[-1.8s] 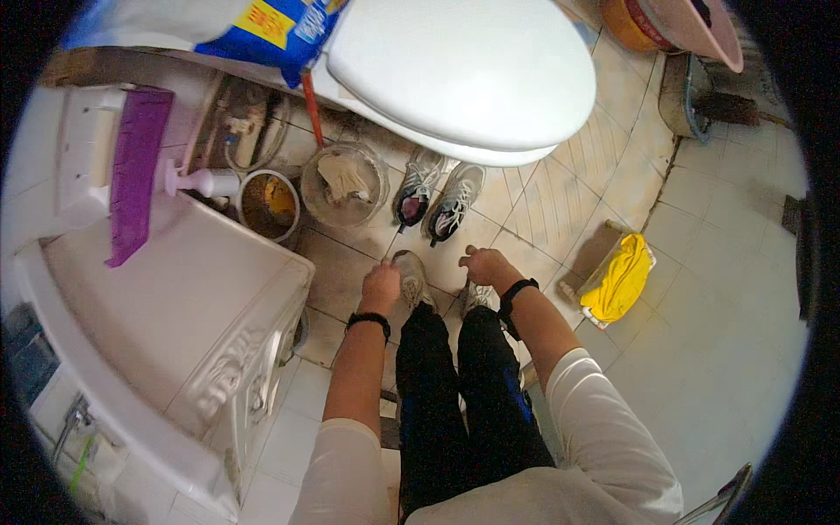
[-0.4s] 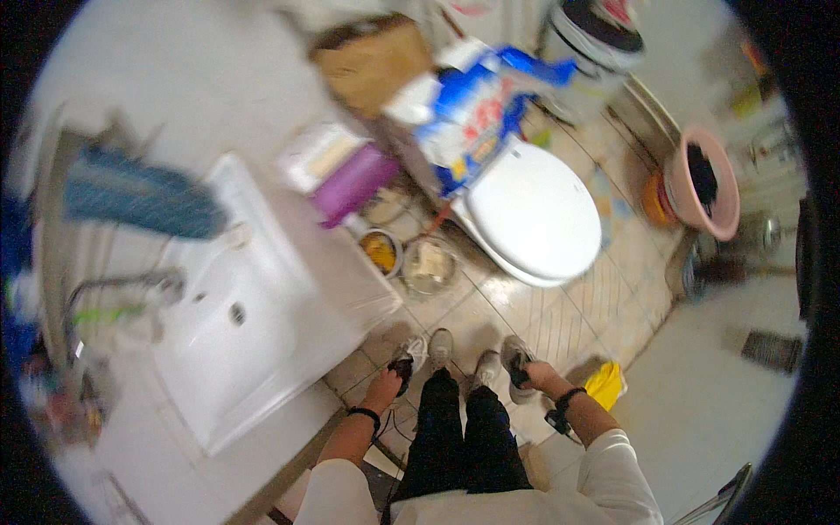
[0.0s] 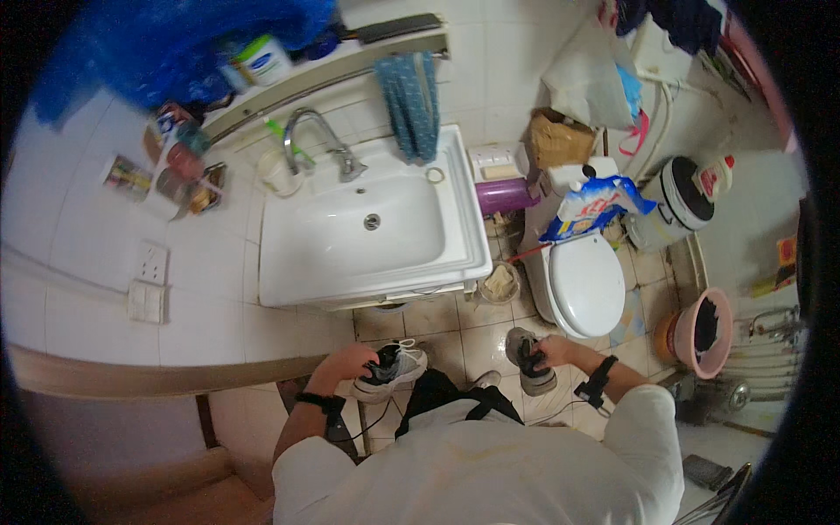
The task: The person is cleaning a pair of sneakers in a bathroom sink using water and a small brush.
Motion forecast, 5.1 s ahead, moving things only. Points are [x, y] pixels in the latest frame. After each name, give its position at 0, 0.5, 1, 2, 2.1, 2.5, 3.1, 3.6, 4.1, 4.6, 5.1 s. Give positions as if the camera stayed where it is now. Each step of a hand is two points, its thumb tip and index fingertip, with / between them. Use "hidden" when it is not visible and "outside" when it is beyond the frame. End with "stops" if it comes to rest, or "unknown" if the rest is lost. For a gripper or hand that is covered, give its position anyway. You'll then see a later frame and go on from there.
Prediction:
grey-white sneaker with black lining: [391, 369] [301, 294] [340, 249] [351, 251] [352, 252] [357, 254] [353, 253] [347, 253] [346, 253] [360, 249] [360, 249]
grey-white sneaker with black lining: [530, 360] [397, 255] [386, 236] [379, 233] [379, 233] [379, 233] [379, 233] [377, 239] [403, 233] stops
left hand: [370, 374]/[376, 363] [285, 307]/[282, 292] [331, 262]/[331, 255] [348, 232]/[350, 227] [348, 234]/[349, 228] [350, 248]/[349, 234] [343, 246]/[346, 234] [335, 248]/[330, 233] [341, 248]/[339, 240] [372, 228]/[374, 225] [382, 245]/[379, 242]
right hand: [536, 370]/[535, 355] [411, 247]/[410, 229] [393, 250]/[393, 241] [363, 241]/[360, 225] [360, 243]/[356, 228] [362, 248]/[356, 240] [361, 254]/[357, 244] [384, 232]/[389, 226] [408, 235]/[410, 221] [412, 242]/[412, 230] [411, 248]/[412, 231]

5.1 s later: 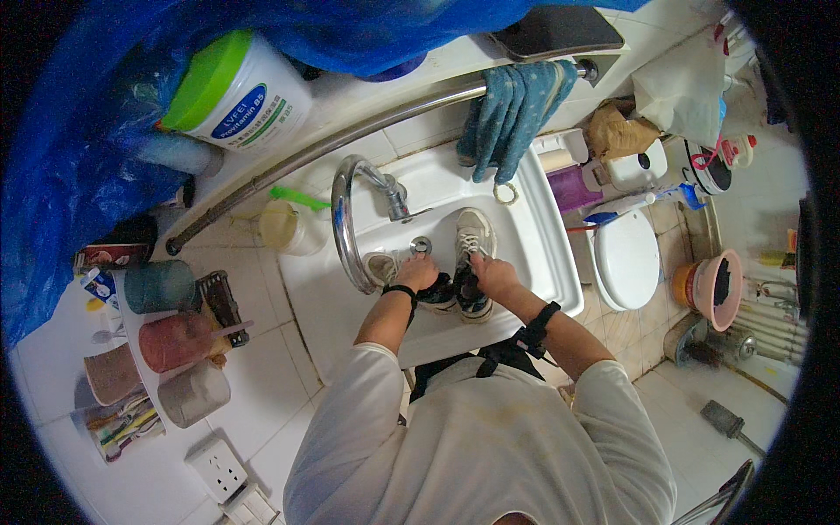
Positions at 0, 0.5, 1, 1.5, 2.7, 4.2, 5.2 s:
grey-white sneaker with black lining: [412, 282] [412, 282] [412, 282] [412, 282] [403, 290] [420, 284] [445, 288]
grey-white sneaker with black lining: [472, 262] [473, 262] [473, 262] [473, 261] [471, 261] [418, 244] [410, 257]
left hand: [434, 269]/[426, 260] [435, 268]/[423, 250] [436, 266]/[425, 243] [428, 265]/[421, 246] [418, 288]/[421, 278] [389, 301]/[385, 288] [454, 257]/[455, 252]
right hand: [482, 279]/[479, 259] [480, 278]/[478, 262] [479, 270]/[475, 258] [477, 280]/[475, 263] [479, 278]/[479, 248] [417, 243]/[429, 230] [466, 231]/[463, 238]

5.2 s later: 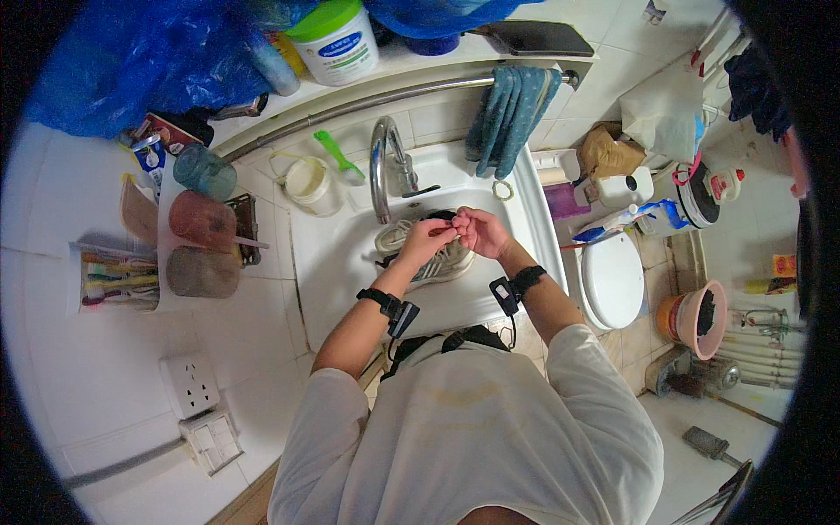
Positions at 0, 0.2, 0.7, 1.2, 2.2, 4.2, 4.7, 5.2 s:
left hand: [455, 231]/[455, 230] [463, 231]/[462, 228] [466, 223]/[465, 225] [409, 252]/[410, 254] [408, 258]/[404, 256] [427, 248]/[430, 251] [366, 311]/[370, 316] [364, 342]/[360, 342]
right hand: [467, 209]/[465, 215] [478, 208]/[473, 213] [491, 210]/[481, 215] [482, 211]/[471, 214] [463, 261]/[459, 259] [459, 229]/[442, 236] [462, 237]/[450, 241] [434, 260]/[432, 250]

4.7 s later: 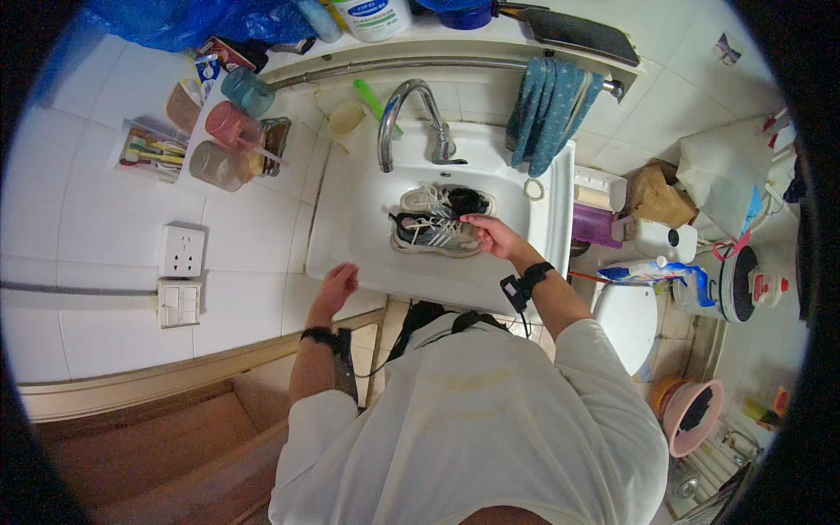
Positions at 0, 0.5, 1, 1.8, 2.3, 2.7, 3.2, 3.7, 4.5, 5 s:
worn pink-grey insole: hidden hidden hidden hidden [378, 206] [381, 227] stops
left hand: [362, 256]/[365, 262] [356, 287]/[354, 286] [410, 228]/[410, 227] [418, 219]/[412, 217] [352, 204]/[349, 200] [349, 255]/[346, 255] [346, 266]/[346, 265] [349, 258]/[348, 259] [347, 272]/[347, 271] [344, 280]/[345, 279]
right hand: [472, 219]/[461, 219] [448, 236]/[450, 226] [463, 227]/[466, 214] [427, 244]/[446, 224] [459, 220]/[462, 210] [462, 211]/[465, 210] [466, 212]/[470, 214] [467, 211]/[468, 207] [467, 218]/[469, 214] [463, 212]/[467, 206]

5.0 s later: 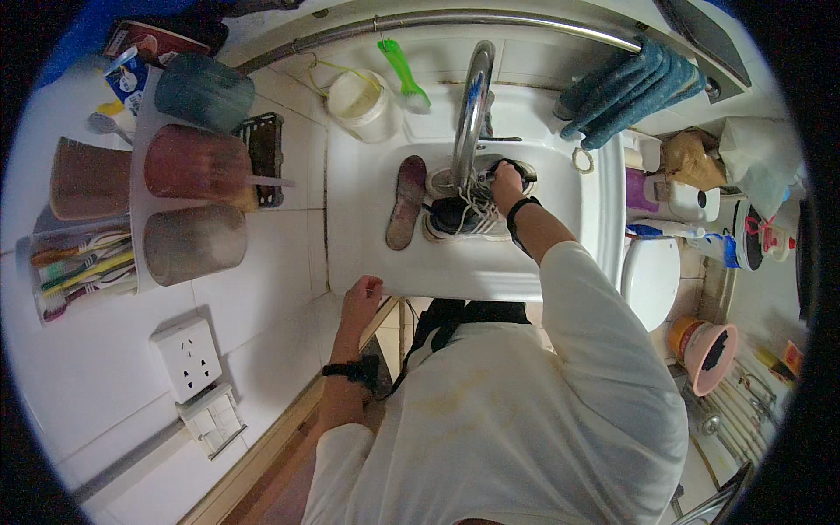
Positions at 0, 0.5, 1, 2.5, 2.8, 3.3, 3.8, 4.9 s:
grey-white sneaker with black lining: [463, 219] [463, 219] [483, 219] [464, 223] [464, 223] [480, 220] [474, 220] [474, 213]
worn pink-grey insole: hidden hidden [509, 183] [407, 191] [415, 193] stops
left hand: [379, 285]/[378, 282] [441, 257]/[443, 244] [460, 229]/[455, 235] [389, 205]/[380, 192] [417, 207]/[420, 202] [470, 213]/[467, 206] [470, 210]/[457, 210] [462, 226]/[461, 221]
right hand: [496, 181]/[499, 172] [501, 183]/[503, 183] [521, 184]/[526, 179] [457, 224]/[456, 225] [481, 209]/[487, 193] [480, 213]/[488, 213] [483, 233]/[479, 205] [454, 208]/[462, 206]

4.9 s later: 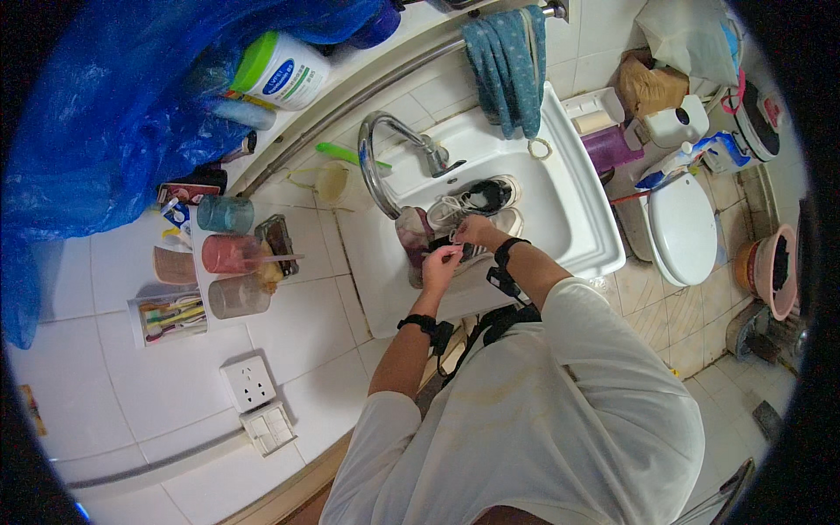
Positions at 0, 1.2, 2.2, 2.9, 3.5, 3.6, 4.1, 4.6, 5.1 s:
grey-white sneaker with black lining: [472, 236] [481, 231] [474, 234] [474, 236] [478, 237] [476, 238] [478, 237] [485, 230] [442, 258]
left hand: [459, 251]/[459, 247] [461, 224]/[456, 224] [443, 236]/[439, 233] [468, 245]/[472, 259] [450, 276]/[453, 289] [435, 285]/[438, 297] [356, 273]/[364, 266] [377, 252]/[410, 236] [393, 226]/[427, 214]
right hand: [455, 239]/[463, 235] [471, 223]/[474, 225] [465, 239]/[468, 235] [471, 247]/[464, 236] [486, 247]/[474, 228] [486, 250]/[474, 230] [477, 234]/[470, 225] [487, 238]/[486, 232] [420, 242]/[414, 227]

